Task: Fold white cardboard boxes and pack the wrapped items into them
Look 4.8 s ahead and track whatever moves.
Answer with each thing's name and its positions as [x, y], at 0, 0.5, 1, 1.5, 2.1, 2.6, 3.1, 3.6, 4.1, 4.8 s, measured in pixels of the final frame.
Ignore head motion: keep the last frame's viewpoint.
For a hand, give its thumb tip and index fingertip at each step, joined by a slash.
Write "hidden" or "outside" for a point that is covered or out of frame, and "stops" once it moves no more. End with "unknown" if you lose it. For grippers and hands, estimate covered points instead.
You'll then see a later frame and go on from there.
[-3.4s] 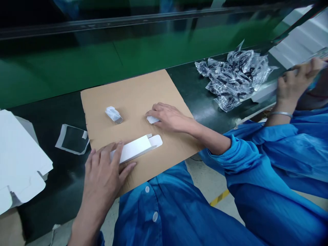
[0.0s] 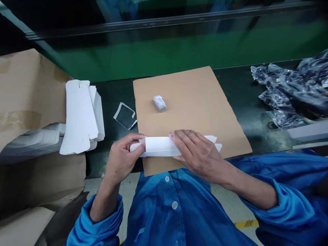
white cardboard box: [173, 146] [175, 148] [157, 126] [158, 139] [154, 132] [155, 144] [169, 152] [169, 157] [170, 156] [159, 153]
left hand: [145, 143]/[146, 139] [144, 142]/[145, 140] [169, 141]/[147, 120] [160, 131]/[139, 117] [176, 136]/[129, 116] [168, 139]/[140, 113] [173, 142]/[160, 119] [173, 150]/[168, 136] [178, 146]/[149, 117] [156, 131]/[146, 121]
right hand: [176, 151]/[170, 136] [185, 148]/[176, 137] [167, 157]/[157, 143] [173, 150]/[172, 128] [169, 154]/[176, 137] [171, 163]/[170, 134] [181, 132]/[164, 124] [189, 105]/[185, 116] [167, 132]/[167, 130] [155, 112]/[154, 102]

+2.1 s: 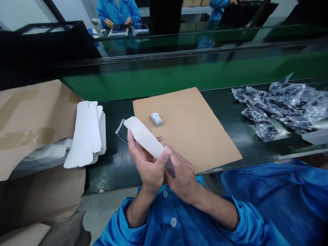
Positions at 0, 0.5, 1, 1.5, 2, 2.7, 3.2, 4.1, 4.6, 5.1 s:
white cardboard box: [150, 143] [150, 152] [157, 157] [160, 164] [162, 164] [156, 164] [152, 160] [147, 158] [147, 159] [244, 124]
small plastic-wrapped white item: [156, 120] [156, 120] [156, 120] [156, 120] [156, 120] [156, 120] [174, 117] [174, 153] hidden hidden
left hand: [168, 147]/[130, 131] [162, 150]/[139, 129] [167, 153]/[156, 134] [167, 161]/[162, 148] [172, 158]/[147, 131] [152, 144]/[144, 135] [164, 172]/[170, 156] [163, 162]/[172, 165] [169, 163]/[175, 158] [127, 142]/[128, 137]
right hand: [165, 166]/[168, 148] [165, 172]/[163, 145] [172, 144]/[158, 137] [176, 123]/[175, 131] [161, 144]/[161, 143] [152, 127]/[151, 119] [172, 122]/[171, 108] [177, 157]/[168, 149] [167, 157]/[166, 143] [245, 96]/[243, 98]

